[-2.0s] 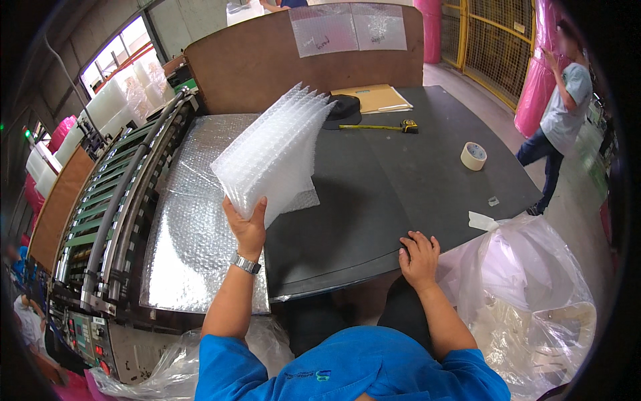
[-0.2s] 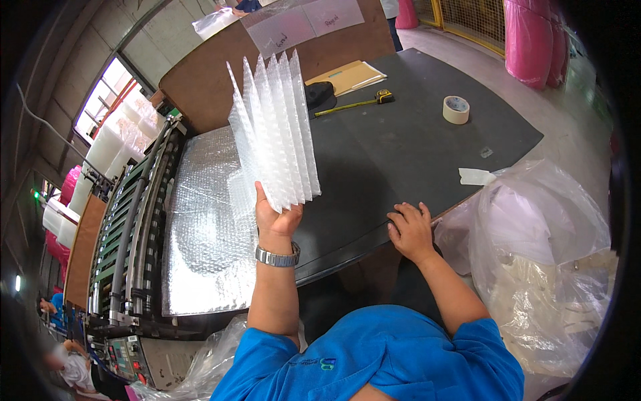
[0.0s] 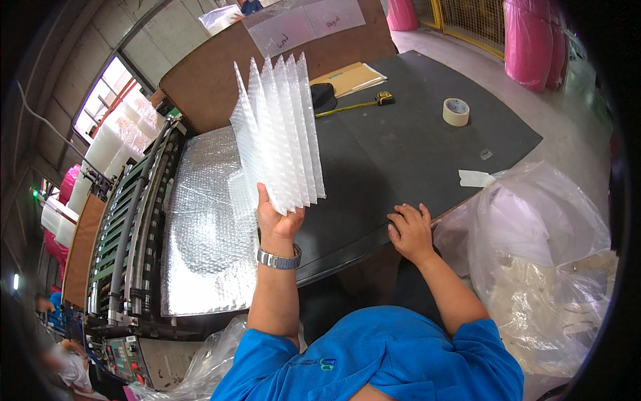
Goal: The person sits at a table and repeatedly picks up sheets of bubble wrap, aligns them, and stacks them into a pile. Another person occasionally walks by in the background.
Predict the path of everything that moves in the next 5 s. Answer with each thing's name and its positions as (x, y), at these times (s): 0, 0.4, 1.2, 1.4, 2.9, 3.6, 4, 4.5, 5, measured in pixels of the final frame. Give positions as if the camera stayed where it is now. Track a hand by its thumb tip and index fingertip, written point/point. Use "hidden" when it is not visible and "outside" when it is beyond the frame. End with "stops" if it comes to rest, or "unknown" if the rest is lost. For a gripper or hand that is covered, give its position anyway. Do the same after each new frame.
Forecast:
stack of bubble wrap pouches: (277, 138) (279, 142) (456, 152) (545, 208) hidden hidden hidden hidden hidden
small stack of bubble wrap pouches: (240, 194) (240, 194) (240, 194) (240, 194) (298, 169) (296, 171) (296, 171) (332, 177) (342, 181)
single bubble wrap pouch: hidden hidden hidden hidden (262, 192) (300, 215) (350, 227) (372, 232) (357, 248)
left hand: (257, 183)/(278, 169) (261, 188)/(280, 173) (321, 212)/(325, 194) (262, 196)/(261, 183) (279, 225)/(269, 207) (270, 217)/(258, 201) (308, 227)/(299, 210) (308, 207)/(288, 190) (305, 241)/(286, 215)

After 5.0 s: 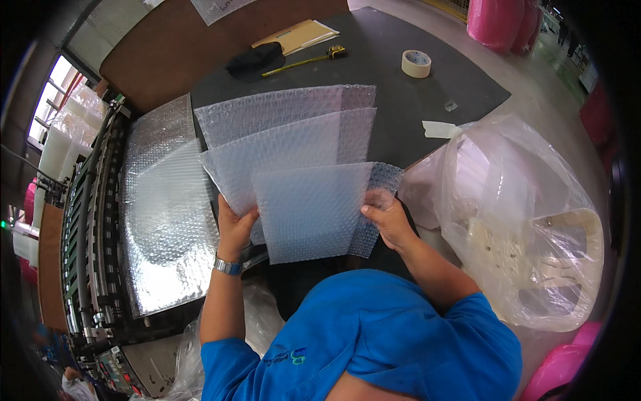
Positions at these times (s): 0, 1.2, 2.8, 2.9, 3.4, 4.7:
small stack of bubble wrap pouches: (290, 135) (299, 154) (478, 156) (507, 194) hidden hidden
single bubble wrap pouch: (319, 211) (309, 214) (259, 210) (258, 208) (270, 217) outside
left hand: (260, 210)/(237, 184) (259, 217)/(239, 205) (237, 237)/(231, 231) (233, 241)/(225, 238) (242, 257)/(234, 255) outside
right hand: (364, 209)/(363, 198) (356, 196)/(351, 184) (494, 191)/(486, 187) (508, 222)/(507, 224) (467, 159)/(478, 146) (393, 136)/(390, 118)

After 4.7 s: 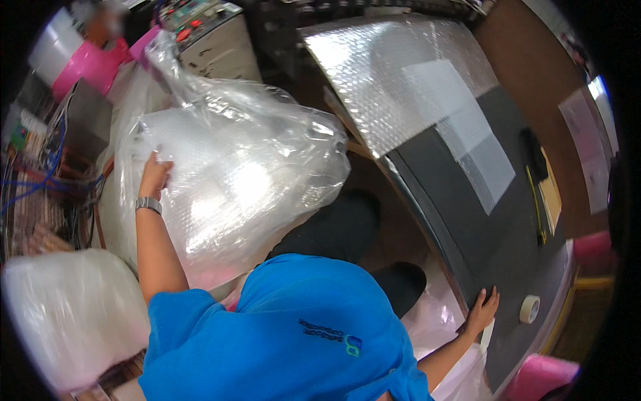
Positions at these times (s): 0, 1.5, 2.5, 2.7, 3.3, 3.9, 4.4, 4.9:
stack of bubble wrap pouches: (471, 145) (471, 145) (499, 180) (486, 204) (501, 171) (496, 198) (495, 202) (513, 226)
left hand: (167, 167)/(157, 155) (374, 95)/(376, 73) (468, 166)/(465, 134) (461, 182)/(461, 150) (460, 181)/(460, 163) (462, 194)/(464, 144) (469, 189)/(468, 169) (451, 162)/(448, 161)
right hand: (485, 289)/(496, 285) (507, 206)/(508, 211) (507, 246)/(524, 232) (491, 264)/(510, 245) (525, 286)/(536, 262) (504, 249)/(521, 237) (499, 248)/(506, 241) (515, 265)/(513, 255)

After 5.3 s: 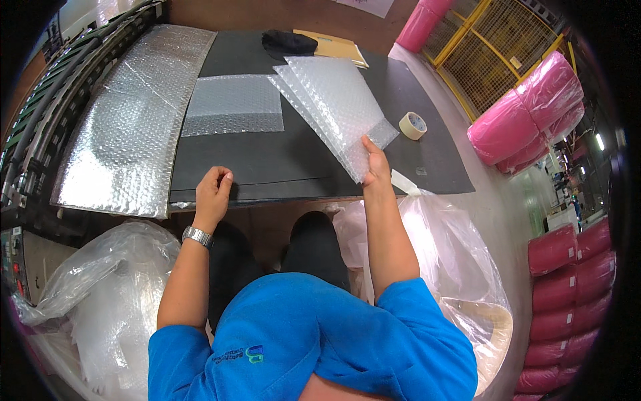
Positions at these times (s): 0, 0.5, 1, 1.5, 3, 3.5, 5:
stack of bubble wrap pouches: (335, 110) (421, 228) hidden hidden hidden hidden hidden
pair of bubble wrap pouches: (234, 104) (234, 104) (234, 104) (234, 104) (234, 104) (234, 104) (278, 178)
left hand: (230, 174)/(228, 175) (223, 300)/(223, 304) (243, 276)/(236, 278) (257, 267)/(253, 271) (256, 265)/(253, 264) (257, 271)/(255, 271) (241, 139)/(229, 114)
right hand: (364, 136)/(355, 132) (435, 256)/(434, 249) (444, 282)/(446, 290) (400, 294)/(305, 323) outside (272, 132)/(271, 120) (299, 216)/(303, 199)

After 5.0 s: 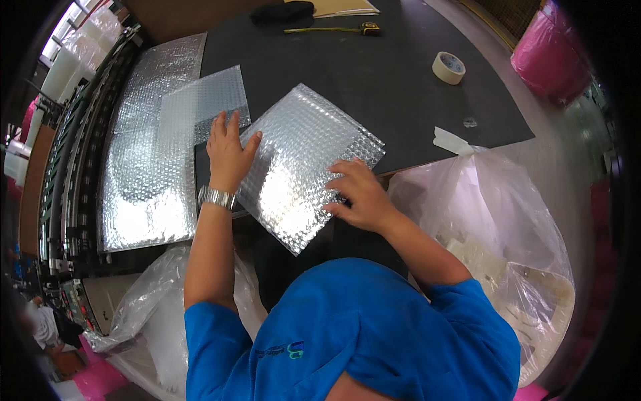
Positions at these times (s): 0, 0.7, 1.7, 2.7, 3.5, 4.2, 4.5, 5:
pair of bubble wrap pouches: (306, 165) (305, 103) (306, 122) (330, 125) (352, 195) (491, 241) (487, 253) hidden
pair of bubble wrap pouches: (205, 105) (205, 105) (205, 105) (205, 105) (205, 105) (205, 105) (228, 108) (279, 139)
left hand: (254, 137)/(233, 116) (257, 164)/(236, 137) (264, 162)/(258, 146) outside (350, 157)/(341, 136) (240, 139)/(242, 153) (273, 132)/(263, 121) (349, 173)/(342, 151)
right hand: (332, 206)/(334, 185) (386, 129)/(384, 113) (361, 131)/(359, 120) (384, 135)/(379, 118) (400, 188)/(392, 178) (494, 266)/(490, 264) (498, 266)/(496, 279) (413, 188)/(414, 186)

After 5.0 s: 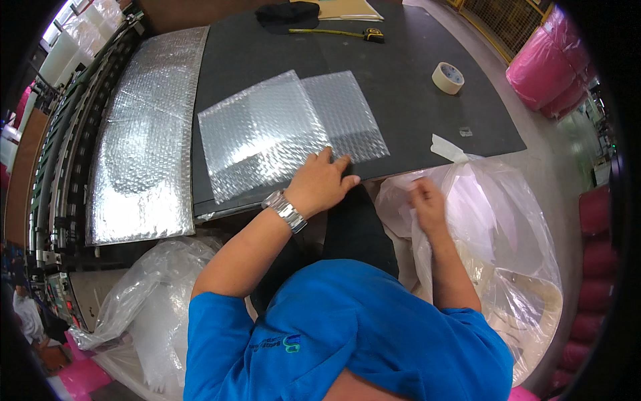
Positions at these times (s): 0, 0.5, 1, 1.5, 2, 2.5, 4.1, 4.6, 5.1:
pair of bubble wrap pouches: (288, 135) (350, 174) (393, 88) (302, 73) (316, 105) (316, 101) (319, 140) stops
left hand: (348, 174)/(341, 152) (319, 167)/(311, 141) (234, 181)/(188, 81) (255, 135)/(232, 108) (276, 144)/(262, 121) (274, 146)/(265, 131) (282, 172)/(270, 153) stops
right hand: (408, 191)/(409, 190) (360, 202)/(358, 189) (399, 144)/(386, 136) (374, 124)/(378, 99) (381, 116)/(383, 103) (379, 119)/(378, 109) (374, 90)/(375, 82) (373, 103)/(372, 91) (370, 110)/(372, 96)

